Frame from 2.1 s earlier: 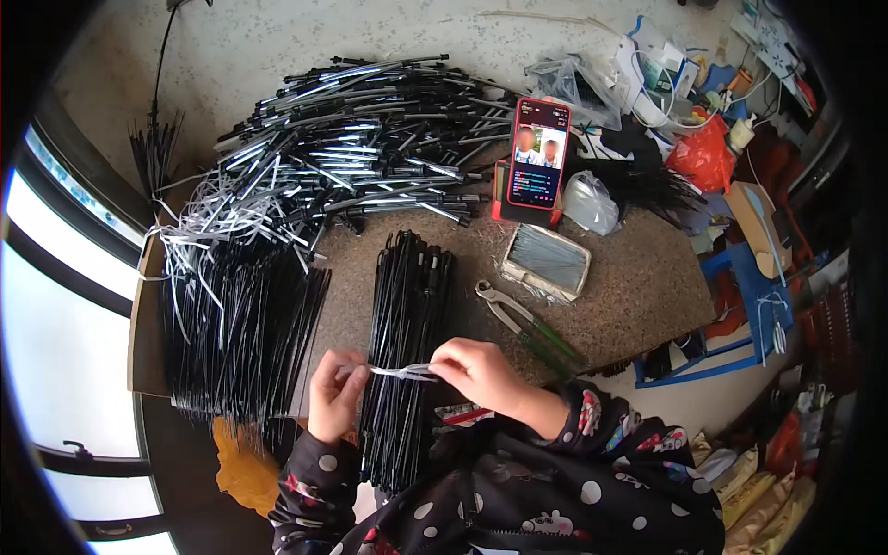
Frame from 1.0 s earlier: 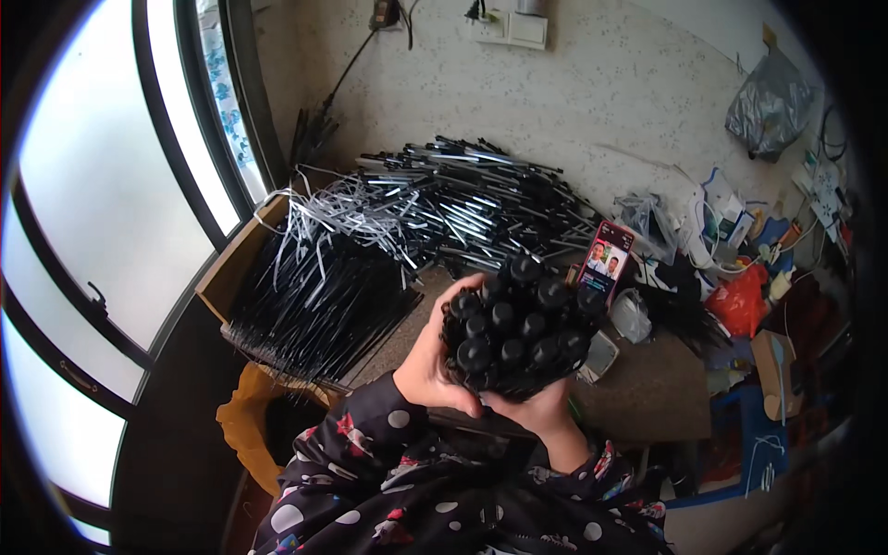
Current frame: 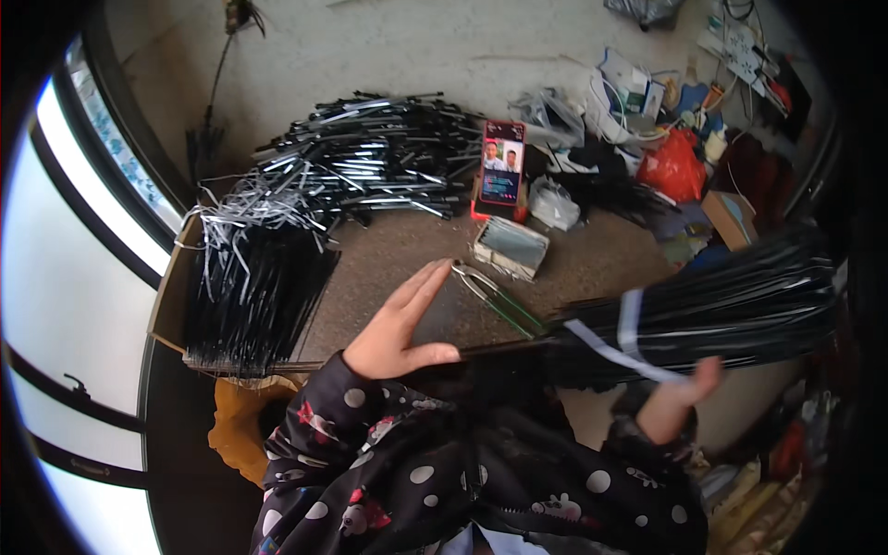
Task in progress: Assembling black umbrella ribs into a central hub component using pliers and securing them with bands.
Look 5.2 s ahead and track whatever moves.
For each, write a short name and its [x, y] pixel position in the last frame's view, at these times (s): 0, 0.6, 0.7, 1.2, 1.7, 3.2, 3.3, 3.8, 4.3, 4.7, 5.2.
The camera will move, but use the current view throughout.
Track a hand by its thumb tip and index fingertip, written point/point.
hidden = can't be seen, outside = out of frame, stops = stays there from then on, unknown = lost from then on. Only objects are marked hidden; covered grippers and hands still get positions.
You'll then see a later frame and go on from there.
tied bundle of black umbrella frames: [687, 316] [646, 432] [647, 424] [659, 348] [640, 334] hidden hidden hidden hidden hidden hidden
small bunch of black umbrella ribs: hidden hidden hidden hidden hidden [329, 307] [328, 307] [325, 310] [334, 297] [280, 202] [476, 228]
green-handled pliers: [499, 300] [499, 300] [499, 300] [499, 300] [499, 300] [481, 289] [478, 289] [476, 290] [482, 290] [509, 286] [510, 286]
left hand: [459, 364]/[447, 268] [396, 367]/[390, 312] [397, 372]/[393, 317] [408, 371]/[400, 319] [372, 331]/[355, 303] [329, 318]/[317, 305] [327, 318]/[315, 305] [324, 323]/[311, 311] [337, 305]/[335, 295] [300, 228]/[288, 217] [399, 317]/[388, 281]
right hand: [717, 363]/[714, 309] [682, 428]/[677, 429] [677, 416]/[671, 422] [655, 325]/[655, 329] [600, 300]/[605, 288] [482, 316]/[492, 294] [479, 319]/[489, 296] [479, 322]/[486, 298] [495, 313]/[493, 295] [518, 308]/[515, 290] [423, 244]/[434, 203]

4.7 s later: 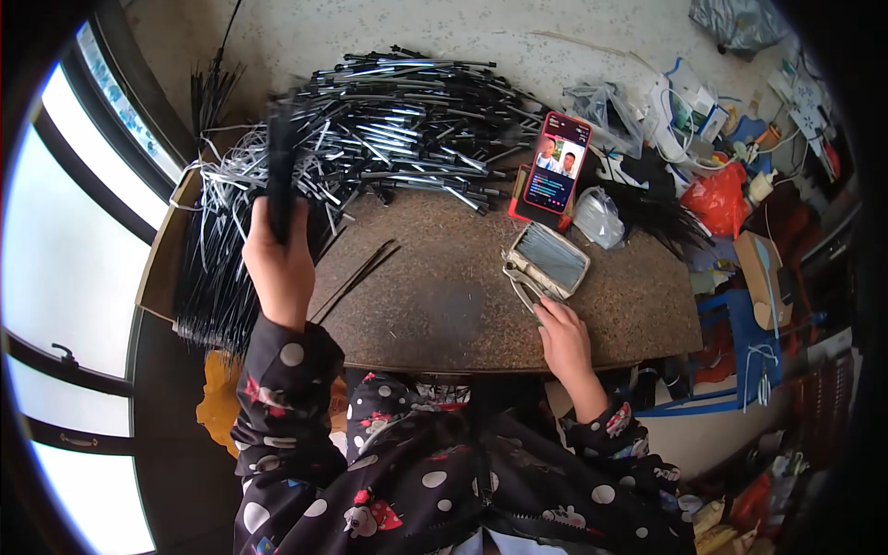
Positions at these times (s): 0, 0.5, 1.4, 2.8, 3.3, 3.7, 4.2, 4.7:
small bunch of black umbrella ribs: [282, 187] [543, 288] [451, 310] [228, 189] [159, 263] [243, 324] [464, 317] [493, 305]
left hand: [305, 221]/[291, 206] [411, 323]/[403, 279] [483, 422]/[479, 440] [234, 160]/[238, 166] [138, 241]/[147, 246] [297, 320]/[316, 320] [495, 387]/[500, 375] [497, 375]/[497, 347]
right hand: [540, 327]/[540, 306] [473, 298]/[493, 240] [474, 366]/[471, 384] [488, 393]/[481, 396] [435, 363]/[432, 346] [396, 273]/[403, 221] [478, 247]/[482, 270] [494, 241]/[493, 266]

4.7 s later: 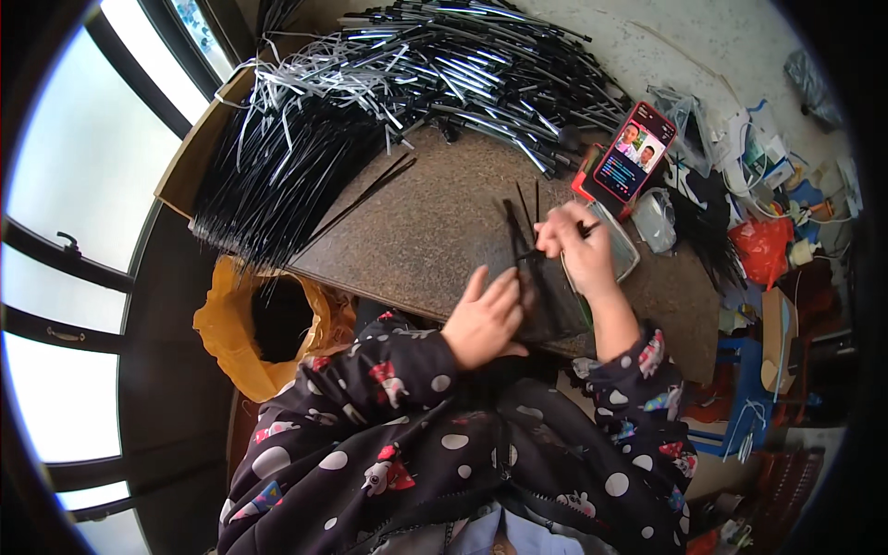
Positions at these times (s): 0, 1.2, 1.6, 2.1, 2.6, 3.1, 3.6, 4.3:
small bunch of black umbrella ribs: [541, 271] [507, 270] [495, 261] [496, 258] [504, 261] [495, 263] [498, 281] [492, 273]
left hand: [522, 345]/[530, 315] [446, 283]/[465, 269] [453, 262]/[470, 248] [501, 294]/[525, 274] [477, 282]/[503, 275] [478, 269]/[493, 259] [518, 288]/[527, 279] [506, 292]/[511, 286]
right hand: [565, 205]/[554, 231] [505, 321]/[504, 330] [543, 310]/[539, 320] [496, 310]/[497, 320] [517, 310]/[518, 318] [538, 289]/[544, 273] [512, 279]/[498, 227] [505, 265]/[504, 249]

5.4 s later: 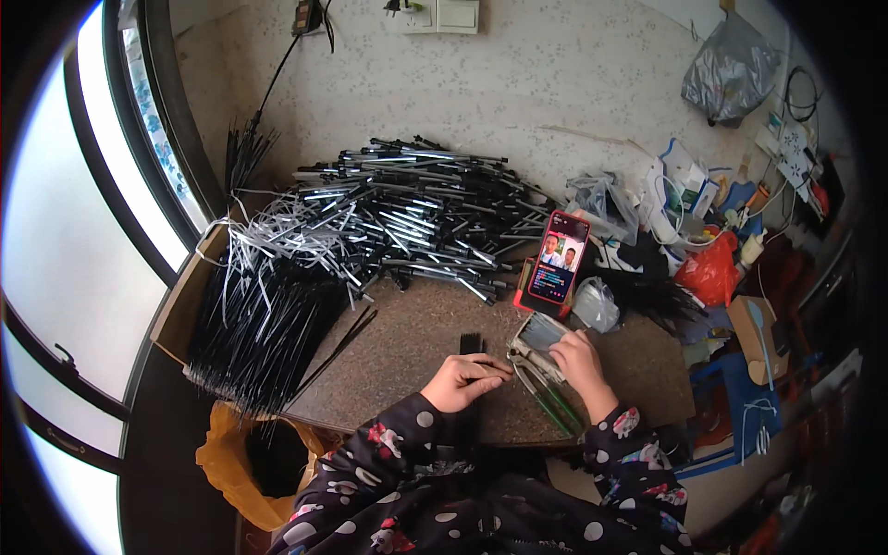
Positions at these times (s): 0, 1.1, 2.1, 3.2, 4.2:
small bunch of black umbrella ribs: [469, 388] [464, 395] [460, 398] [459, 397] [467, 445]
left hand: [498, 387]/[508, 380] [486, 408]/[495, 401] [484, 393]/[493, 385] [486, 409]/[493, 403] [467, 503]/[503, 474]
right hand: [551, 362]/[554, 352] [522, 339]/[523, 333] [507, 383]/[499, 372] [496, 393]/[486, 376] [460, 402]/[451, 373]

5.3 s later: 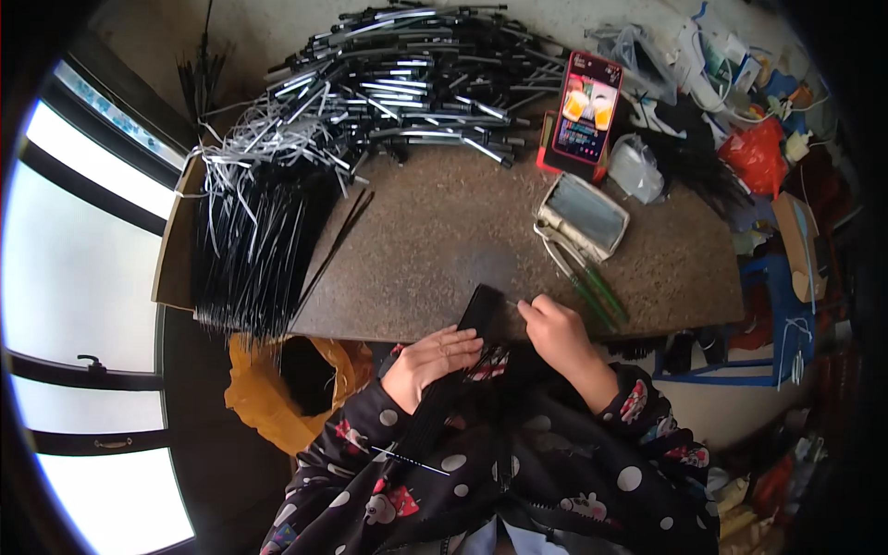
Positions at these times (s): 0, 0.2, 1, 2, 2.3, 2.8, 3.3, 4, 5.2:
small bunch of black umbrella ribs: [444, 377] [444, 383] [448, 381] [446, 380] [448, 379] [450, 368] [609, 273] [615, 280] [602, 349]
thin metal wire: [511, 302] [507, 307] [498, 299] [503, 303] [502, 300] [496, 295] [510, 292] [566, 277] [613, 302]
left hand: [466, 419]/[477, 356] [465, 429]/[475, 363] [467, 427]/[475, 362] [462, 428]/[475, 363] [461, 424]/[477, 360] [467, 415]/[477, 359] [565, 306]/[568, 267] [384, 133]/[382, 137] [439, 272]/[432, 241]
right hand: [529, 319]/[523, 307] [526, 323]/[521, 312] [516, 310]/[510, 301] [532, 313]/[524, 306] [529, 308]/[522, 303] [511, 300]/[509, 297] [613, 269]/[578, 237] [612, 295]/[553, 257] [642, 333]/[602, 262]

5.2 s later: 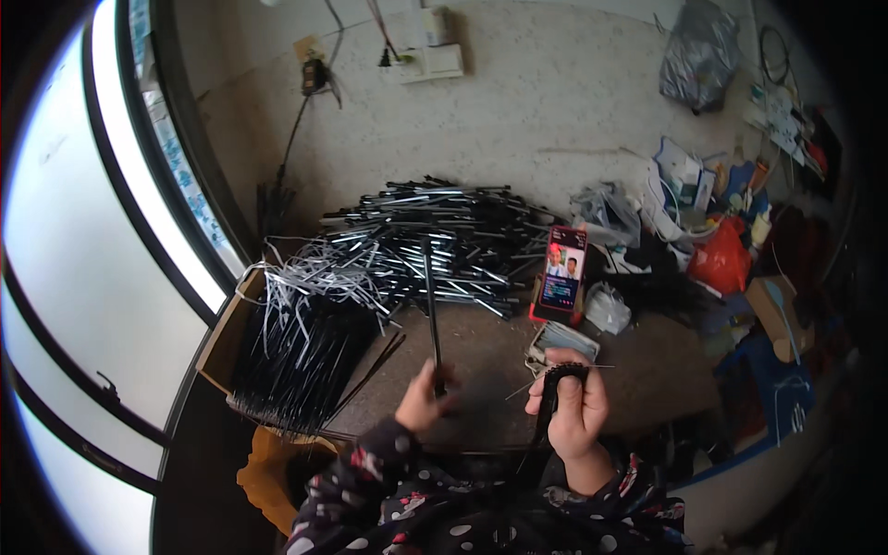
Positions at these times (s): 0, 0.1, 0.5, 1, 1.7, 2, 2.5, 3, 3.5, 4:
small bunch of black umbrella ribs: [552, 395] [558, 391] [548, 380] [555, 370] [501, 398] [499, 385] [490, 366] [485, 351] [477, 368] [439, 417]
thin metal wire: [555, 369] [566, 368] [550, 355] [567, 343] [500, 364] [499, 352] [497, 331] [494, 310] [487, 333] [454, 413]
metal umbrella shaft with black hub: [433, 326] [440, 354] [404, 369] [449, 335] [477, 407] [485, 382] [481, 359] [482, 345] [476, 361] [437, 413]
left hand: [455, 388]/[451, 365] [431, 426]/[424, 407] [348, 403]/[345, 382] [441, 321]/[458, 286] [477, 387]/[465, 352] [485, 373]/[488, 329] [476, 348]/[499, 318] [485, 332]/[479, 300] [491, 348]/[477, 320] [477, 425]/[462, 413]
right hand: [570, 379]/[549, 352] [573, 379]/[553, 352] [556, 363]/[540, 342] [563, 352]/[549, 331] [494, 368]/[493, 334] [503, 360]/[506, 316] [504, 339]/[497, 304] [497, 336]/[494, 315] [486, 350]/[490, 335] [451, 420]/[460, 399]

